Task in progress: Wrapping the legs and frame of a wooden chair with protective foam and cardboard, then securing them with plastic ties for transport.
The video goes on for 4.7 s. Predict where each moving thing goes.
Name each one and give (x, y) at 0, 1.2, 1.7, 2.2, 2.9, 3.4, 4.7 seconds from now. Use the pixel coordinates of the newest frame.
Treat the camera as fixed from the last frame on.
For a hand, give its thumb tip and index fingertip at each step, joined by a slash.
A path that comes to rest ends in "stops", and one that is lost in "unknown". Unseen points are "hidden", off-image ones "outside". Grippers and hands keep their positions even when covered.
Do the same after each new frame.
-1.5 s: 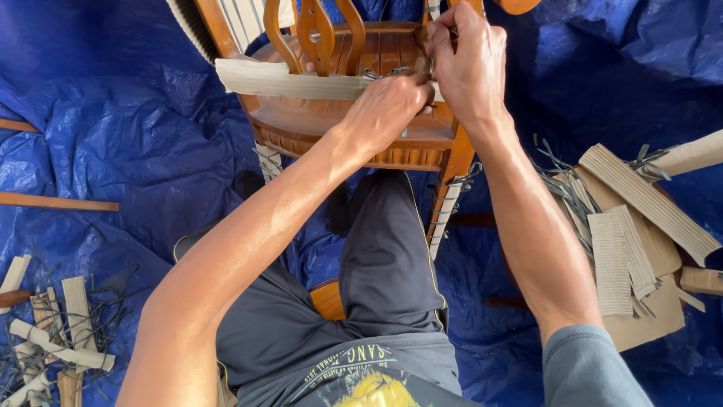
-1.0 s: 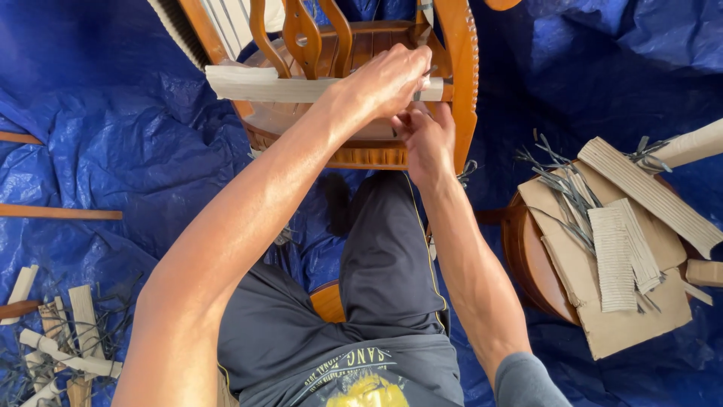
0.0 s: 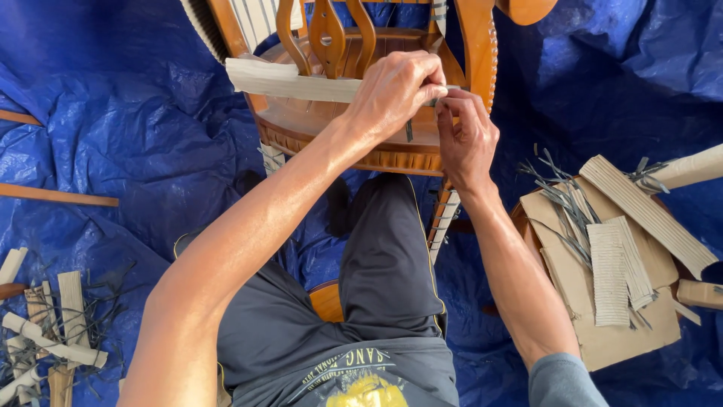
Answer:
dark plastic tie: (430, 103) (430, 85) (438, 82) (441, 74) (413, 89) (437, 88) (424, 119)
left hand: (444, 87)/(432, 82) (427, 118)/(424, 109) (434, 102)/(425, 80) (436, 98)/(436, 88) (425, 90)/(423, 66) (429, 89)/(432, 76) (426, 113)/(438, 82)
right hand: (441, 104)/(444, 102) (446, 62)/(447, 63) (449, 60)/(453, 62) (457, 53)/(458, 58) (435, 65)/(435, 67) (440, 89)/(434, 82) (437, 112)/(438, 105)

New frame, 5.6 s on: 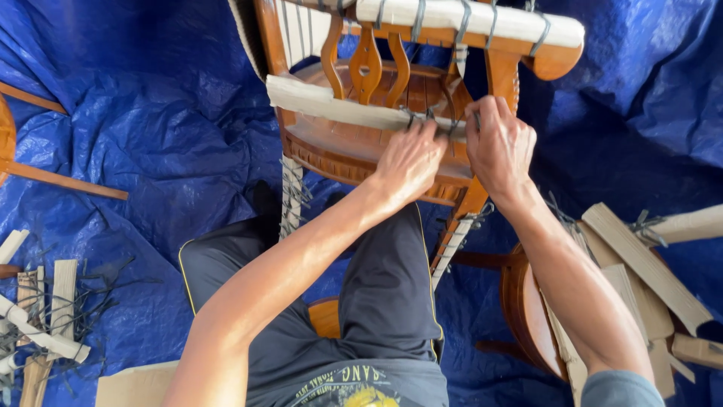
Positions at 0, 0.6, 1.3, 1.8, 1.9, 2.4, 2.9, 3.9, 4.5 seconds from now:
dark plastic tie: (454, 127) (445, 125) (444, 130) (445, 130) (446, 128) (451, 119) (444, 126) (445, 106) (461, 115)
left hand: (428, 150)/(432, 139) (428, 147)/(427, 133) (427, 159)/(422, 153) (431, 163)/(425, 152) (431, 163)/(426, 152) (433, 161)/(430, 145) (434, 166)/(428, 151) (430, 155)/(428, 146) (454, 109)/(445, 108)
right hand: (467, 114)/(475, 113) (456, 124)/(459, 121) (451, 130)/(467, 106) (463, 127)/(468, 114) (462, 127)/(471, 110) (458, 135)/(478, 128) (448, 124)/(456, 123) (452, 112)/(462, 113) (454, 115)/(459, 114)

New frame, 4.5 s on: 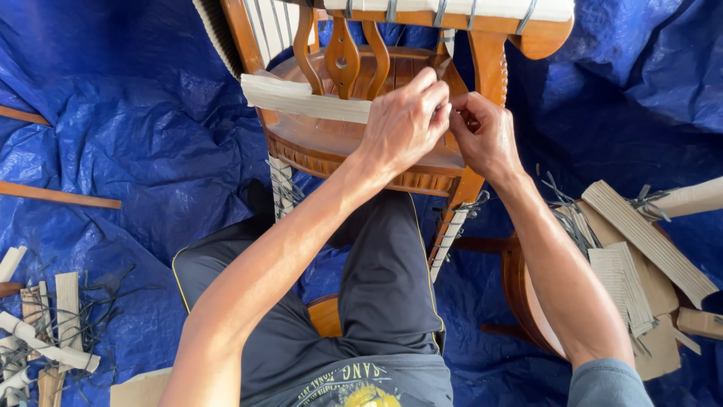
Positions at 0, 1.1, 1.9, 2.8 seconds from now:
dark plastic tie: (454, 111) (439, 130) (447, 129) (461, 134)
left hand: (447, 103)/(437, 104) (442, 120)/(451, 104) (445, 113)/(444, 108) (427, 134)/(435, 120)
right hand: (447, 109)/(453, 107) (447, 122)/(456, 124) (458, 121)/(461, 118) (453, 200)/(460, 196)

